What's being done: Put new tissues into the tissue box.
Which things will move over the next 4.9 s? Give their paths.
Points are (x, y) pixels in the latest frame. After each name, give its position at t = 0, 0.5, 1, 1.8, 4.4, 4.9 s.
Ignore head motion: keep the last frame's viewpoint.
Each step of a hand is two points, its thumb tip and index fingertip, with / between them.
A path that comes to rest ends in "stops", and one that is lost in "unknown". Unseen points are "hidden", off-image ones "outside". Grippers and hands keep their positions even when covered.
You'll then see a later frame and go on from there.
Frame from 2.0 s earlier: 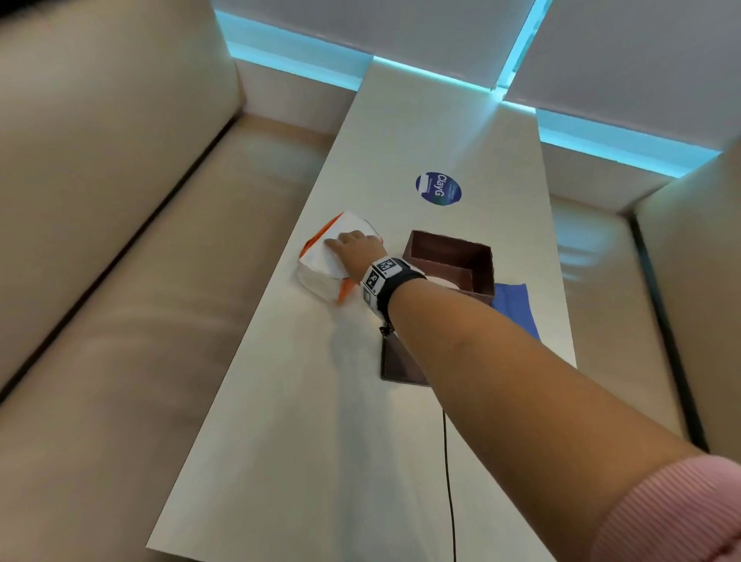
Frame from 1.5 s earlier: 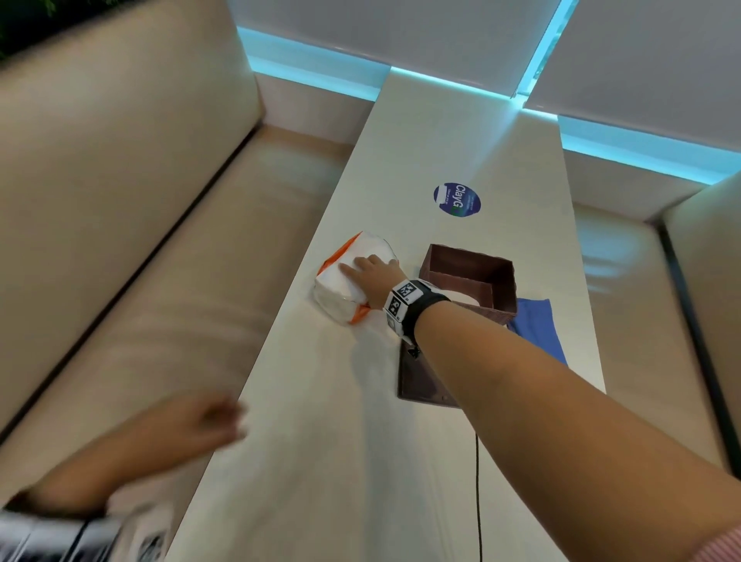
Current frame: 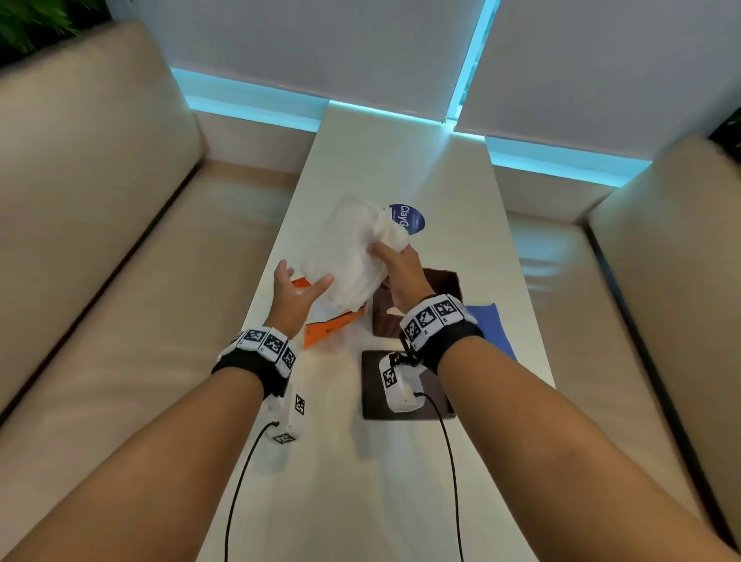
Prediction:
stack of white tissues: (347, 255) (396, 331) (401, 313) (423, 313) (416, 279) (416, 279)
left hand: (330, 273)/(285, 261) (376, 323)/(378, 305) (330, 259)/(371, 255) (390, 274)/(382, 292) unknown
right hand: (367, 247)/(365, 235) (416, 288)/(405, 298) (394, 308)/(410, 272) (427, 285)/(435, 283) unknown

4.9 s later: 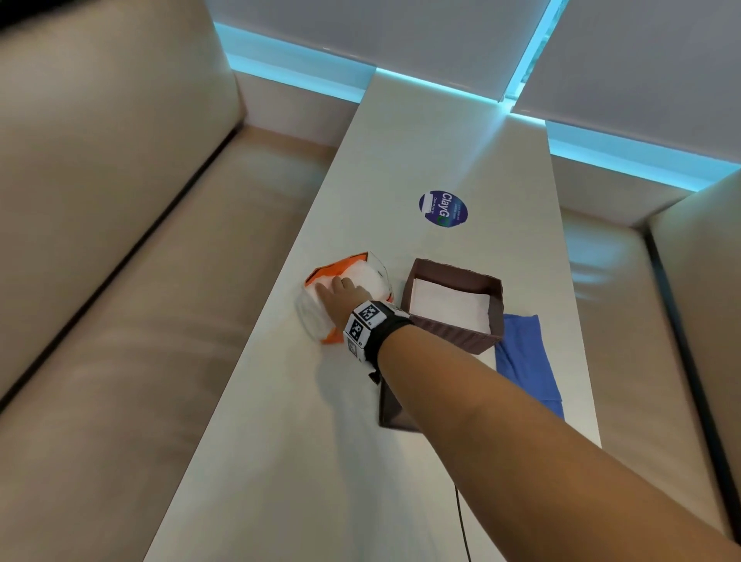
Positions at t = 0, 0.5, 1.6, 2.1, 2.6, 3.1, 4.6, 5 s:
stack of white tissues: (353, 280) hidden (327, 285) (367, 243) (427, 263) (439, 277) (419, 273) (419, 282)
orange plastic tissue wrapper: (336, 297) (336, 297) (339, 307) (339, 301) (354, 301) stops

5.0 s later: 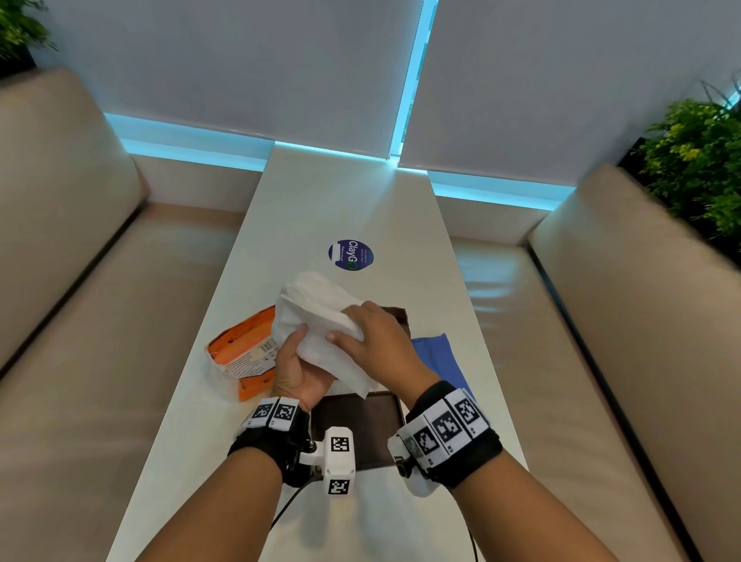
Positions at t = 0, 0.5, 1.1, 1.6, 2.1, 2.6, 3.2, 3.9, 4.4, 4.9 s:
stack of white tissues: (320, 324) (317, 330) (313, 320) (327, 316) (344, 315) (362, 307) (328, 306) (331, 309) (349, 341) (364, 326)
left hand: (311, 322)/(324, 307) (323, 322)/(335, 308) (317, 320)/(335, 301) (320, 316)/(331, 291) (285, 292)/(324, 278) (305, 297)/(349, 284) (289, 295)/(338, 287) (317, 300)/(337, 286) (330, 315)/(330, 313) (331, 304)/(317, 300)
right hand: (327, 329)/(336, 310) (324, 325)/(345, 292) (334, 321)/(334, 305) (339, 322)/(369, 294) (344, 326)/(410, 273) (377, 302)/(419, 281) (345, 324)/(355, 296) (350, 297)/(394, 258) (368, 318)/(384, 296) (390, 320)/(405, 295)

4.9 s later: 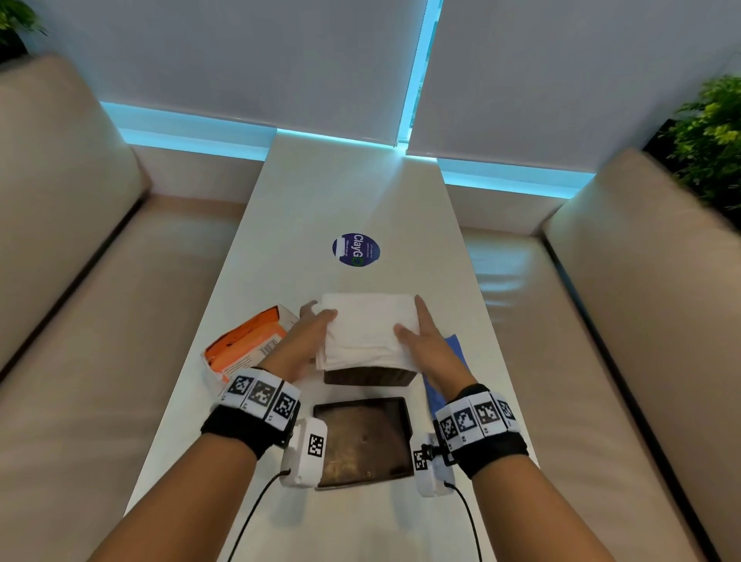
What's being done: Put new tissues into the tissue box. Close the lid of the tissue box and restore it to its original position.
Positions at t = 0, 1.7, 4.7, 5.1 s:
dark brown tissue box lid: (362, 440) (362, 440) hidden (377, 324)

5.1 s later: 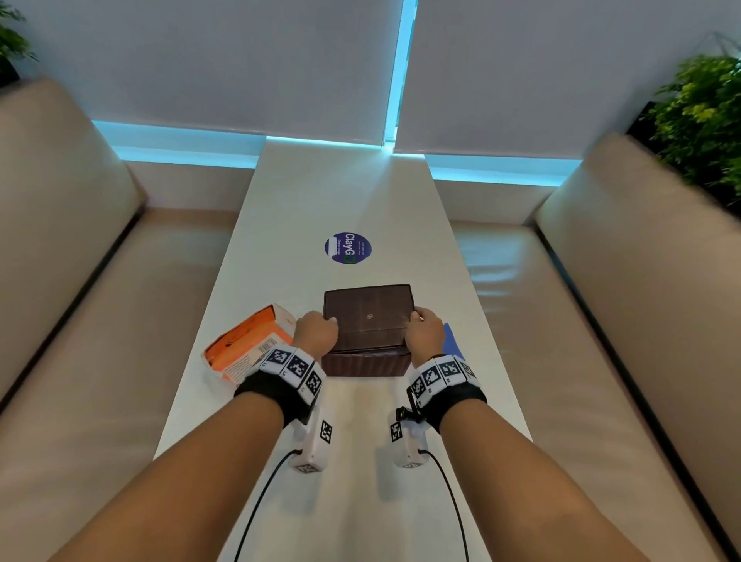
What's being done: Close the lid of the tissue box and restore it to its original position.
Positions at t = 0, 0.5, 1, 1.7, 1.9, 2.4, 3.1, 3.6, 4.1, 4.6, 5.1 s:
brown woven tissue box: (367, 351) (367, 351) (367, 351) (367, 351) (367, 351) (367, 351) (367, 348) (370, 360) (370, 332) (372, 336) (372, 339)
dark brown tissue box lid: (369, 316) (368, 317) (366, 323) (368, 325) (368, 330) (368, 330) (368, 327) (370, 342) (372, 350) hidden hidden
left hand: (330, 318)/(324, 332) (325, 319)/(319, 313) (322, 325)/(316, 320) (353, 309)/(341, 293) (350, 309)/(342, 297) (366, 313)/(365, 291) (327, 298)/(324, 321) (335, 311)/(330, 335) (336, 320)/(343, 327) (359, 361)/(329, 321) (349, 349)/(334, 323)
right hand: (419, 313)/(413, 311) (414, 316)/(408, 323) (406, 325)/(410, 321) (385, 310)/(388, 291) (383, 312)/(386, 296) (371, 314)/(373, 291) (392, 297)/(406, 296) (405, 294)/(414, 329) (393, 312)/(397, 317) (406, 336)/(398, 318) (409, 342)/(410, 324)

